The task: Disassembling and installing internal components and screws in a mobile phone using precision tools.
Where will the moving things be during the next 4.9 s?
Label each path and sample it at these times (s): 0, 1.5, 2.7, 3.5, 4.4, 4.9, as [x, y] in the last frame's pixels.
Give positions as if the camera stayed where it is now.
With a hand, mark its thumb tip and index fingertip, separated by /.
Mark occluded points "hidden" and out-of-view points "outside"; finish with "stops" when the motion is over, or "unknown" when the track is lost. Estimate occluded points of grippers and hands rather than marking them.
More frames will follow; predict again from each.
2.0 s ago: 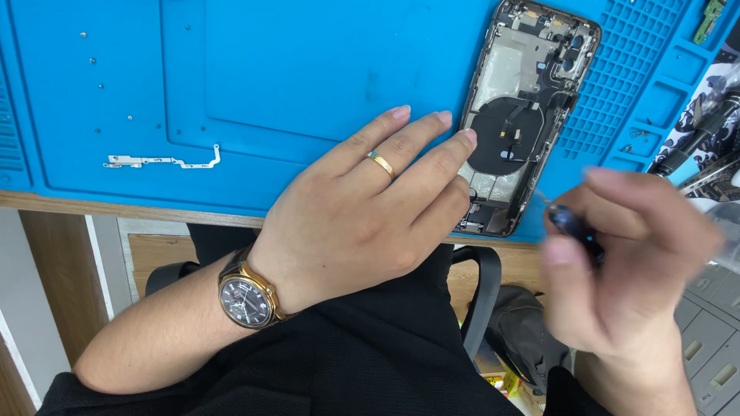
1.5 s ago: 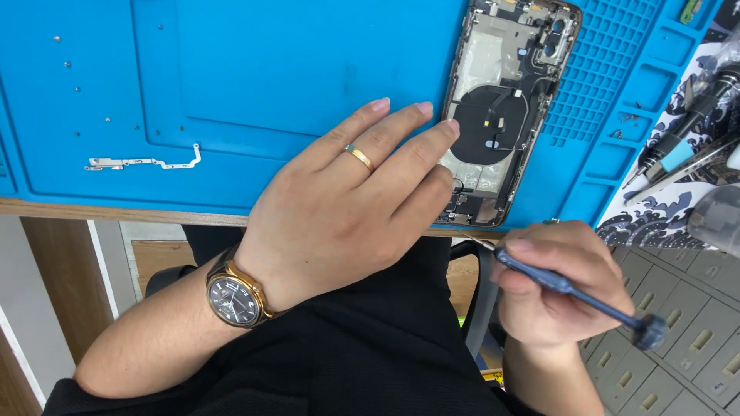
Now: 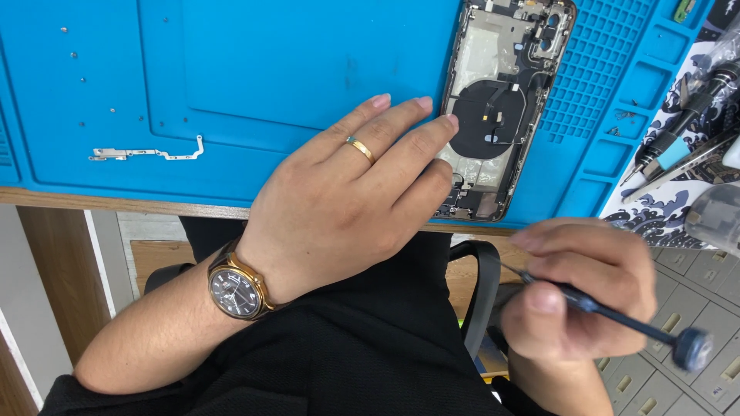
blue precision screwdriver: [601, 309] [304, 8] [553, 268] [520, 291] [565, 280] [514, 275]
small silver metal bracket: hidden [296, 62] [168, 21] stops
left hand: [436, 155]/[431, 174] [382, 181]/[391, 185] [456, 161]/[442, 175] [461, 157]/[448, 176] [475, 184]/[463, 191] [473, 176]/[452, 187]
right hand: [541, 269]/[543, 256] [274, 33]/[263, 38] [526, 263]/[526, 240] [489, 292]/[502, 265] [539, 270]/[533, 248] [487, 290]/[500, 269]

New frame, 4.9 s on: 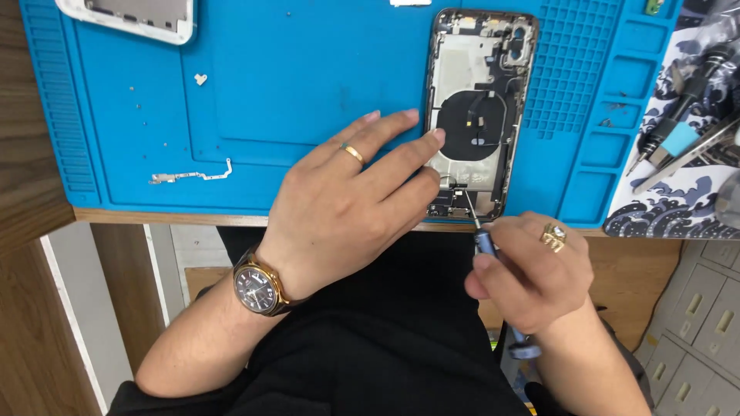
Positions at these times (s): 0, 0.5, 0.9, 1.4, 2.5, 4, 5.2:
blue precision screwdriver: [495, 263] [525, 277] [570, 265] [620, 262] outside [693, 147] [693, 147]
black precision screwdriver: [679, 106] [679, 106] [679, 106] [679, 106] [679, 106] hidden [560, 272]
left hand: [435, 173]/[421, 184] [429, 165]/[425, 174] [436, 160]/[444, 161] [433, 195]/[442, 170] [456, 226]/[441, 174] [430, 221]/[421, 171] [440, 227]/[433, 168]
right hand: [470, 278]/[483, 260] [492, 273]/[510, 251] [554, 271]/[562, 242] [640, 278]/[617, 244] outside outside/[719, 269] [522, 261]/[536, 246]

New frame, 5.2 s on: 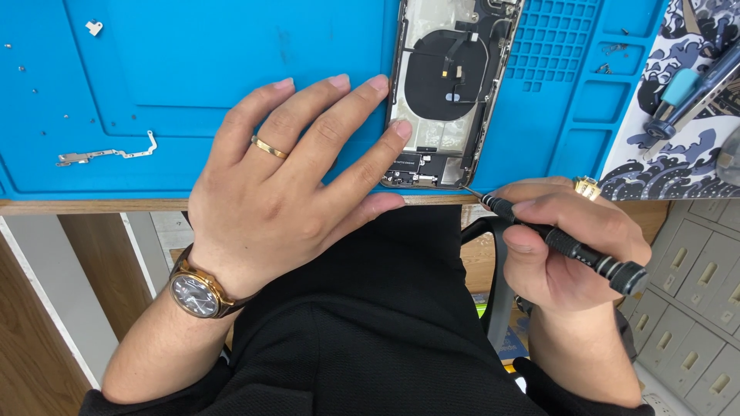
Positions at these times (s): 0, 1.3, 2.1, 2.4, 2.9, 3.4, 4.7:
black precision screwdriver: [557, 239] [496, 221] [638, 202] [687, 107] [656, 107] stops
left hand: [415, 196]/[403, 122] [413, 224]/[398, 153] [437, 204]/[440, 128] [458, 206]/[465, 137] [454, 208]/[469, 140] [454, 225]/[470, 150] [386, 244]/[362, 182]
right hand: [515, 230]/[531, 211] [510, 276]/[514, 246] [643, 189]/[690, 203] outside outside [739, 128]/outside unknown

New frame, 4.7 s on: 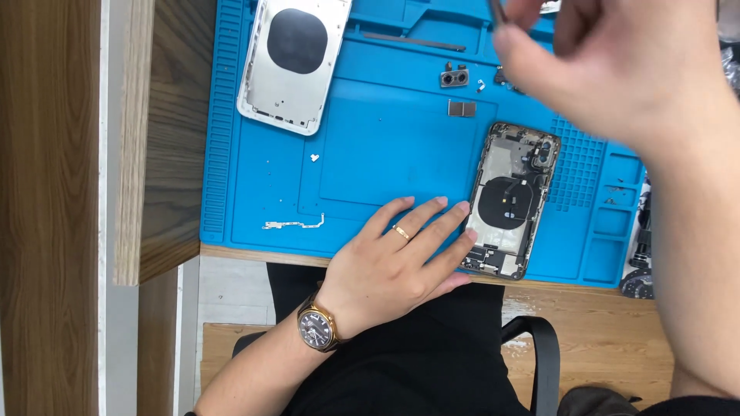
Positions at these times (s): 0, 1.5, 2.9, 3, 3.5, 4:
silver precision screwdriver: hidden [604, 287] [556, 265] [553, 263] [578, 269] [566, 263]
left hand: [475, 278]/[469, 234] [503, 259]/[495, 221] [492, 260]/[488, 225] [493, 260]/[489, 223] stops

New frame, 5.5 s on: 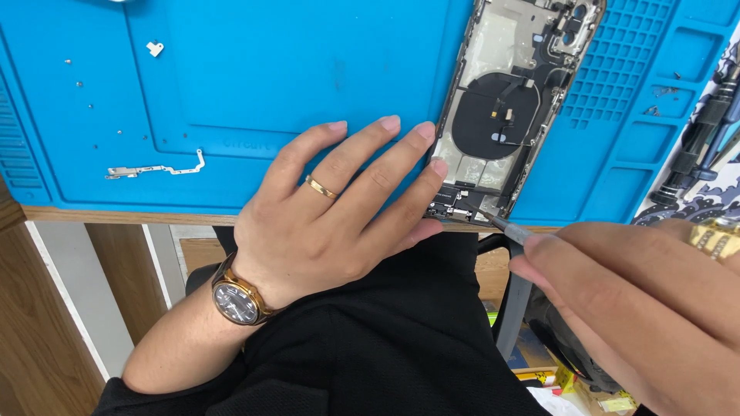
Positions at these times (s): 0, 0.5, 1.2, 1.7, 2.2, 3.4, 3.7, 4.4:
silver precision screwdriver: hidden hidden [492, 230] [548, 271] hidden [522, 250] [513, 239] [552, 262]
left hand: [454, 225]/[441, 164] [441, 232]/[430, 162] [430, 239]/[422, 168] [445, 238]/[427, 174] [444, 242]/[422, 185] [447, 245]/[433, 180] stops

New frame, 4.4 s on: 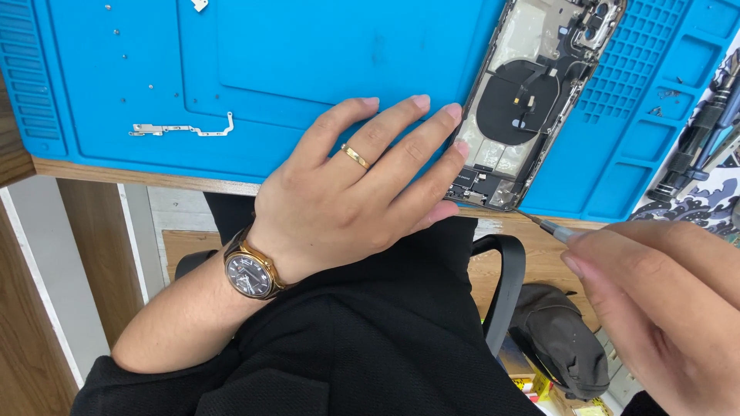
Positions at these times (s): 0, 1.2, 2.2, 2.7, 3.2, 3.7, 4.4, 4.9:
silver precision screwdriver: [564, 235] [584, 202] [576, 201] [571, 210] [568, 226] [593, 225] [576, 179] [576, 179]
silver and black phone speaker module: [502, 193] [502, 193] [502, 193] [509, 197] [499, 209] [510, 202] hidden hidden
left hand: [470, 211]/[458, 147] [507, 173]/[536, 151] [493, 180]/[523, 136] [495, 173]/[512, 132] [493, 177]/[511, 132] [494, 172]/[513, 132] [492, 173]/[511, 132] [488, 174]/[511, 134]
right hand: [584, 272]/[570, 246] [577, 202]/[548, 169] [523, 210]/[543, 169] [520, 208]/[543, 182] [522, 209]/[529, 211] [545, 206]/[544, 193] [548, 171]/[552, 180] [546, 172]/[552, 183]

